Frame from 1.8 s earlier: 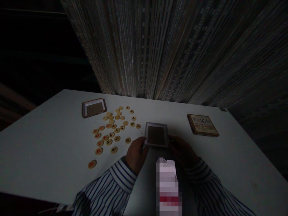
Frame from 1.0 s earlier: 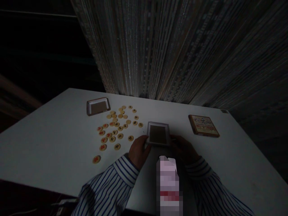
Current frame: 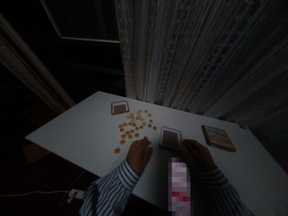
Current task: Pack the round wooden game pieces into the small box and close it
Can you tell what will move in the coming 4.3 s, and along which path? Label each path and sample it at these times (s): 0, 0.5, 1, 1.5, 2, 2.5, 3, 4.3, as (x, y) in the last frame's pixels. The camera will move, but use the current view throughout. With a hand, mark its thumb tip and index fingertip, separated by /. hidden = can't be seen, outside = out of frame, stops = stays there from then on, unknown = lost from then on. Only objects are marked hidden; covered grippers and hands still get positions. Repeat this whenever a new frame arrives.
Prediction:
round wooden game piece with black character: (134, 144) (134, 144) (134, 144) (134, 144) (135, 145) (134, 144) (135, 144) (146, 145)
left hand: (149, 148)/(150, 142) (135, 151)/(134, 143) (131, 151)/(131, 142) (130, 151)/(130, 140) (130, 149)/(131, 139) (129, 146)/(129, 139) (130, 142)/(129, 139) (144, 145)/(143, 141)
right hand: (186, 144)/(183, 143) (169, 147)/(166, 144) (149, 146)/(145, 142) (137, 146)/(137, 143) (134, 145)/(135, 144) (134, 144)/(135, 143) (136, 147)/(133, 143) (149, 148)/(143, 145)

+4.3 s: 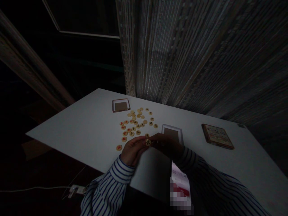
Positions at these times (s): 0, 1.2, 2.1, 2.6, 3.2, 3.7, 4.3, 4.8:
round wooden game piece with black character: (148, 142) (166, 140) (177, 137) (180, 134) (180, 131) (179, 134) (182, 137) (182, 139)
left hand: (147, 141)/(145, 138) (165, 139)/(164, 136) (176, 139)/(174, 133) (179, 134)/(179, 131) (178, 132)/(178, 130) (175, 134)/(176, 133) (166, 131)/(166, 129) (165, 134)/(165, 129)
right hand: (151, 145)/(146, 142) (169, 144)/(166, 139) (181, 141)/(179, 136) (183, 138)/(182, 134) (182, 134)/(180, 130) (180, 137)/(178, 134) (183, 140)/(180, 138) (182, 142)/(180, 141)

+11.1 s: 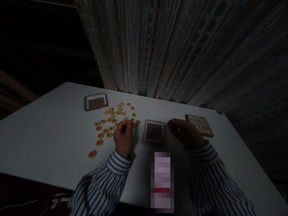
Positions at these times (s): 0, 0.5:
left hand: (131, 122)/(132, 122) (109, 123)/(108, 122)
right hand: (171, 126)/(168, 128) (165, 128)/(162, 130)

